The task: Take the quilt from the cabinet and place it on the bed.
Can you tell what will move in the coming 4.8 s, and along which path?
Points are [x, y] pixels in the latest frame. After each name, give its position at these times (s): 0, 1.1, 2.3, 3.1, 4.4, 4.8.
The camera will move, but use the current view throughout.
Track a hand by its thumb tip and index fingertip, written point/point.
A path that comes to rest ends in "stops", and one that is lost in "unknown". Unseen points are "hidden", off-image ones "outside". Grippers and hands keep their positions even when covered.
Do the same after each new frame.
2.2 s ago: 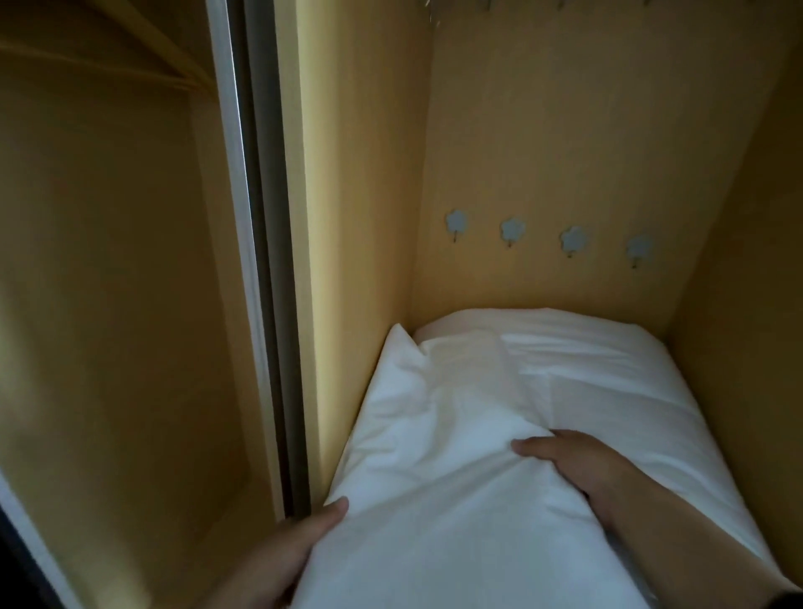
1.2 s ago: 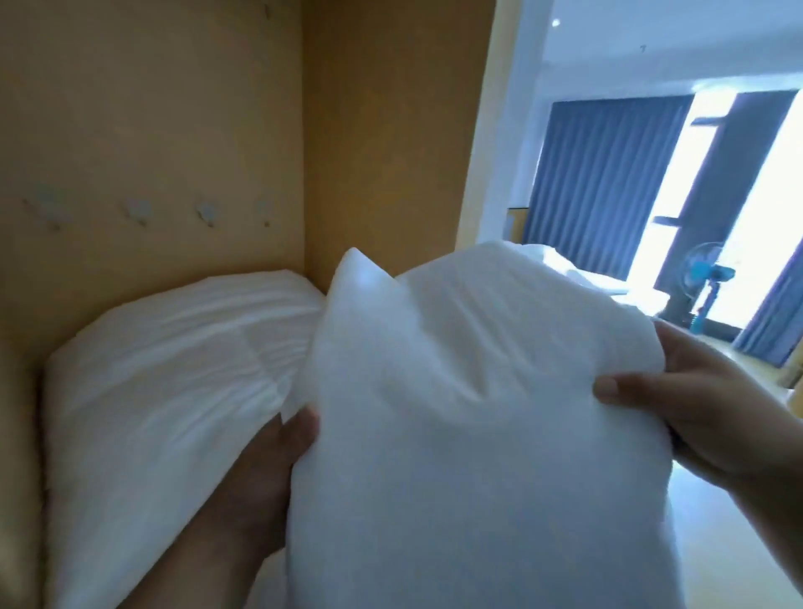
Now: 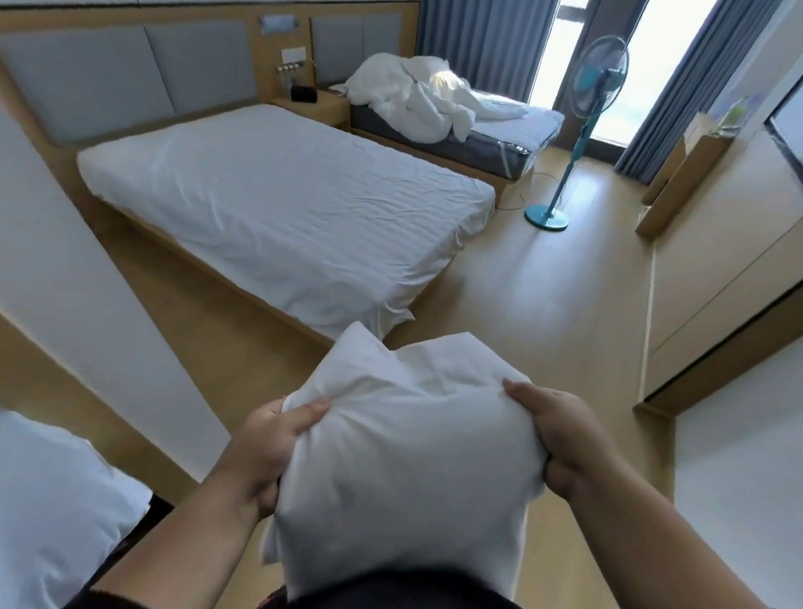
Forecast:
folded white bed linen: [408, 458] [305, 242] [111, 142] [62, 100] [131, 93] [131, 93]
left hand: [331, 396]/[334, 406] [254, 182]/[256, 197] [62, 91]/[58, 106] [12, 57]/[12, 59] [95, 71]/[98, 75] [99, 75]/[101, 78]
right hand: [497, 384]/[494, 401] [337, 176]/[332, 180] [118, 91]/[123, 104] [70, 68]/[74, 76] [105, 80]/[109, 86] [88, 82]/[98, 92]

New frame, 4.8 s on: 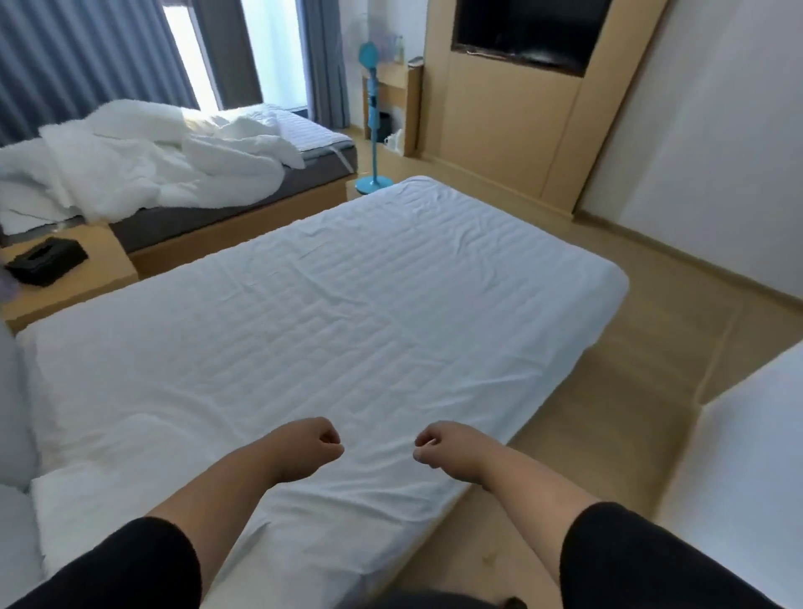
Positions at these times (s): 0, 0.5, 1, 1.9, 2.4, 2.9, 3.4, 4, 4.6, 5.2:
left hand: [339, 444]/[337, 447] [615, 390]/[605, 392] [688, 315]/[679, 317] [753, 210]/[745, 214] [790, 174]/[780, 178] outside outside outside outside outside
right hand: [414, 451]/[415, 446] [731, 410]/[726, 408] outside outside outside outside outside outside outside outside

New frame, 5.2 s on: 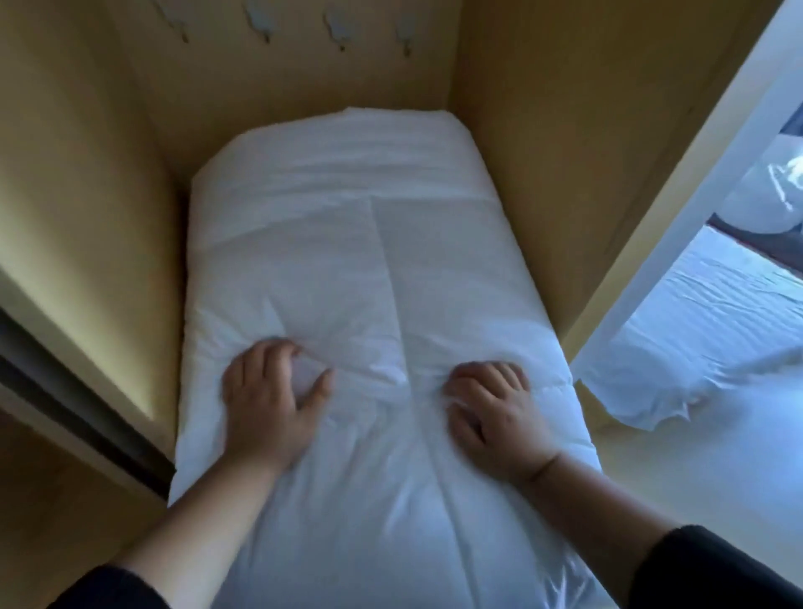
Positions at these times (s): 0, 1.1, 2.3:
white padded quilt: [376, 352] [360, 342] [362, 341]
left hand: [329, 367]/[293, 352] [270, 314]/[215, 343] [268, 327]/[215, 345]
right hand: [453, 404]/[447, 388] [455, 297]/[489, 282] [447, 291]/[445, 304]

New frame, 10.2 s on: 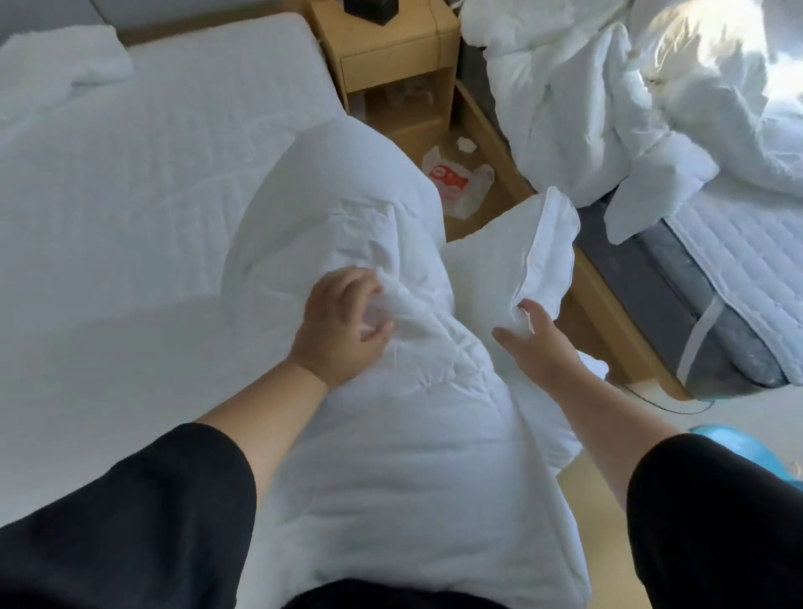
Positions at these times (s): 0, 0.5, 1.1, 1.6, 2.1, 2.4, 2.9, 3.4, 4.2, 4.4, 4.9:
white padded quilt: [401, 377] [439, 374] [372, 362] [353, 364] [261, 375] [182, 390] [203, 392] [181, 403] outside outside [57, 463]
right hand: [495, 327]/[519, 302] [400, 351]/[427, 320] [365, 347]/[393, 336] [327, 353]/[341, 360] outside outside [1, 529]/[104, 478] outside/[39, 499] outside outside outside

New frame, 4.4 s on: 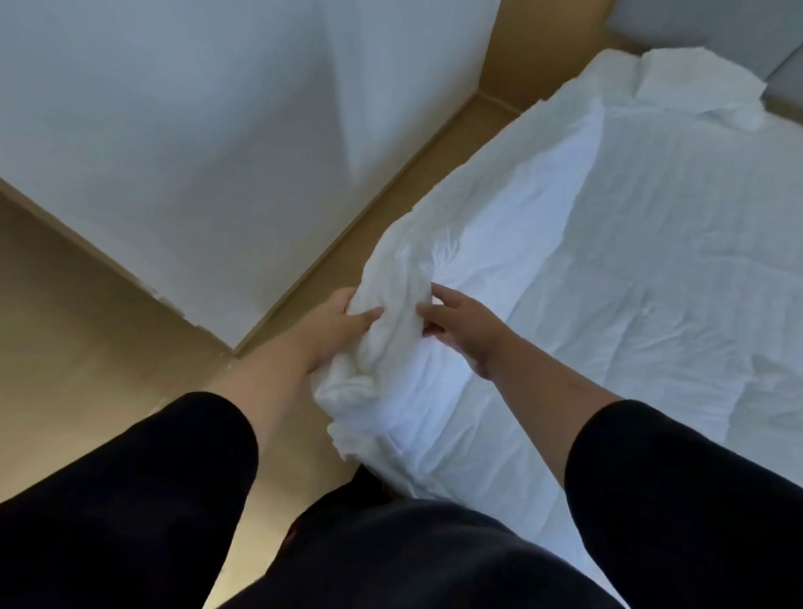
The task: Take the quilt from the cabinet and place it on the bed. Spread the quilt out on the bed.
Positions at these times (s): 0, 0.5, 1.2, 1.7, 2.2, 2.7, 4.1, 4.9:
white padded quilt: [552, 333] [604, 399] [604, 399] [604, 399] [604, 399] [604, 399] [604, 399] outside
left hand: [387, 302]/[375, 294] [375, 365]/[372, 360] [731, 600]/[717, 584] outside outside outside outside outside
right hand: [414, 309]/[407, 294] [474, 369]/[479, 360] outside outside outside outside outside outside

